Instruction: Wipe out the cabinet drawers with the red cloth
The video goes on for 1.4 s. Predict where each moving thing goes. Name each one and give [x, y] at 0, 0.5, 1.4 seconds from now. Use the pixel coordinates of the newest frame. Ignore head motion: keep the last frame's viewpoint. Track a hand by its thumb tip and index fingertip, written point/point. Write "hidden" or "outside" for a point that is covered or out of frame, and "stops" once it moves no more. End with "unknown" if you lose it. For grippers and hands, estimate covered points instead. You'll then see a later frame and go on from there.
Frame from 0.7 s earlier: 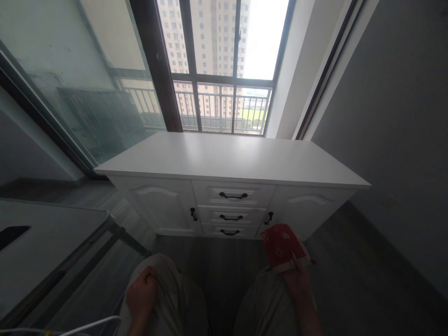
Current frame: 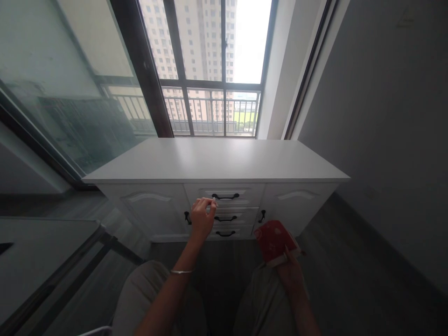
red cloth: [276, 243] [277, 243] [238, 151]
left hand: [213, 202]/[214, 208] [156, 239]/[159, 241] [135, 262]/[138, 267]
right hand: [285, 247]/[283, 238] [285, 248]/[284, 239] [233, 160]/[233, 150]

